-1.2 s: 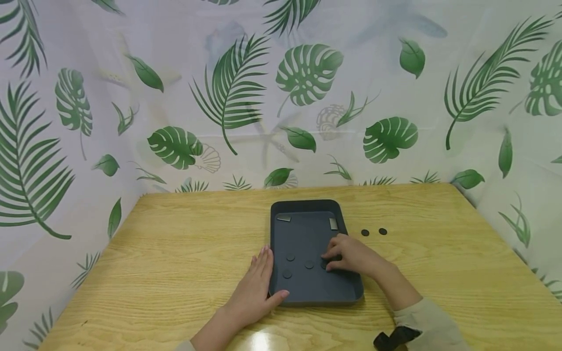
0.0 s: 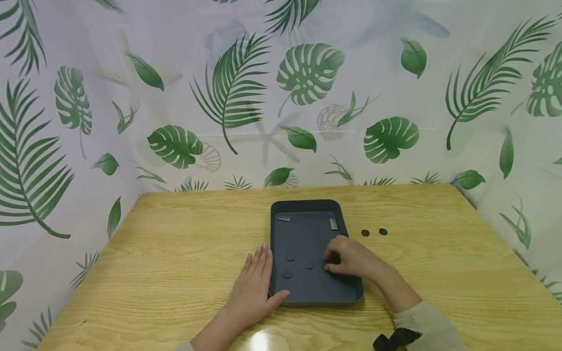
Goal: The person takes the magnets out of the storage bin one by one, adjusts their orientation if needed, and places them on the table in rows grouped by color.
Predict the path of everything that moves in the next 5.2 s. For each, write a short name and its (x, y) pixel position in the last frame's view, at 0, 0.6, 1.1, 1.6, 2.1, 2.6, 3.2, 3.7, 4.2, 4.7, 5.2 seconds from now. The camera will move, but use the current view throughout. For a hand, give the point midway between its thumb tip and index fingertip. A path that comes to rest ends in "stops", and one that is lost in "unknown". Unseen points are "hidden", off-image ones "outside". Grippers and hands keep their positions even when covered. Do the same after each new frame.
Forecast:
round black magnet: (325, 265) (327, 256) (332, 248) (350, 234) (379, 226) (397, 225) (403, 229) stops
right hand: (331, 258) (332, 250) (337, 244) (354, 231) (381, 225) (396, 223) (402, 226) (400, 226) (401, 223) (399, 214) (393, 209)

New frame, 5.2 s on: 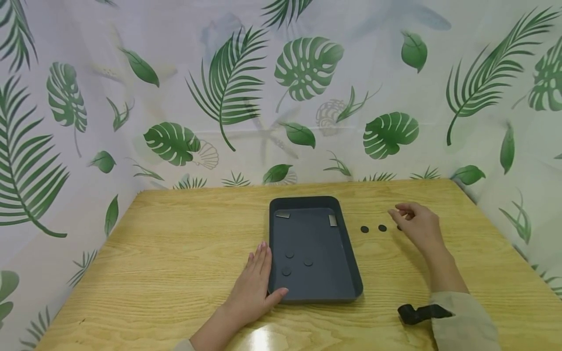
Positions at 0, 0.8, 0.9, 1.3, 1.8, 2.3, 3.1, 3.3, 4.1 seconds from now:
round dark magnet: (308, 261) (308, 261) (308, 261) (308, 261) (308, 261) (308, 261) (308, 262) (309, 264) (309, 274)
right hand: (392, 206) (363, 205) (359, 207) (338, 220) (319, 236) (315, 244) (313, 255) (314, 258) (315, 265)

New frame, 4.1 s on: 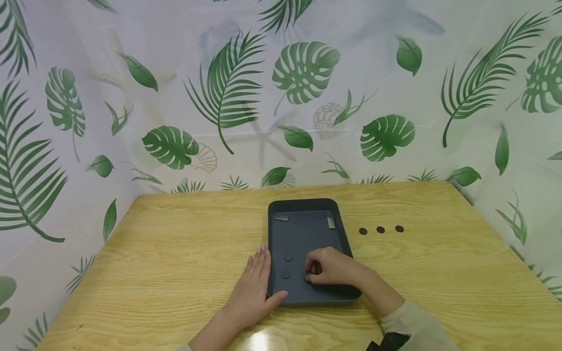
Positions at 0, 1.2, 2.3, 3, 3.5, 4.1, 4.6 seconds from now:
round dark magnet: (308, 276) (317, 259) (373, 228) (370, 239) (368, 246) stops
right hand: (314, 267) (323, 255) (373, 227) (372, 236) (370, 241) stops

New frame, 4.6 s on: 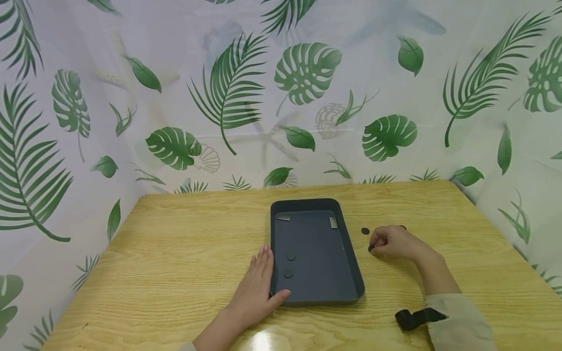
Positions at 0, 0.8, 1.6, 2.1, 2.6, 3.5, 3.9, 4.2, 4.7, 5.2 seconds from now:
right hand: (371, 243) (373, 235) (371, 229) (357, 228) (340, 232) (310, 255) (299, 263) (296, 266) stops

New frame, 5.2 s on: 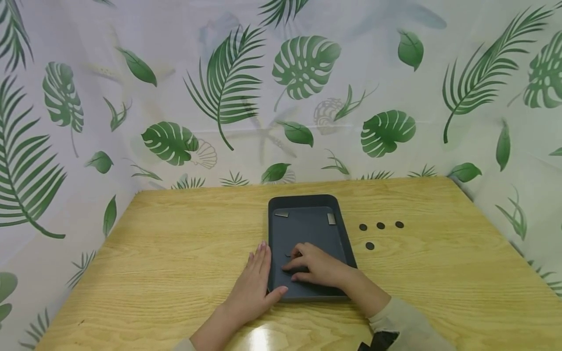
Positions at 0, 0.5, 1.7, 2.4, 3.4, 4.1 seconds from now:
round dark magnet: (287, 271) (295, 270) (298, 272) (306, 266) (341, 239) (374, 230)
right hand: (295, 266) (301, 264) (304, 265) (312, 260) (344, 235) (374, 227)

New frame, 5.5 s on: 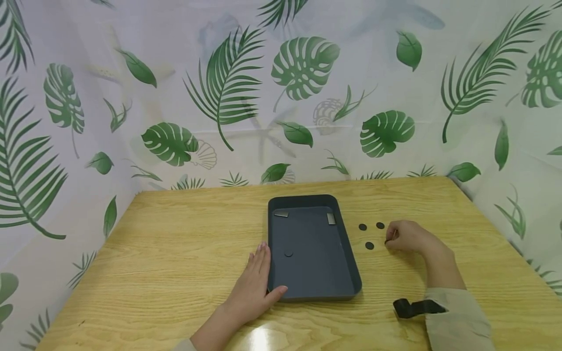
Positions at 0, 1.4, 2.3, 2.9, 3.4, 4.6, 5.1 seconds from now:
right hand: (387, 239) (365, 220) (326, 226) (300, 237) (296, 244) (300, 251) (302, 249)

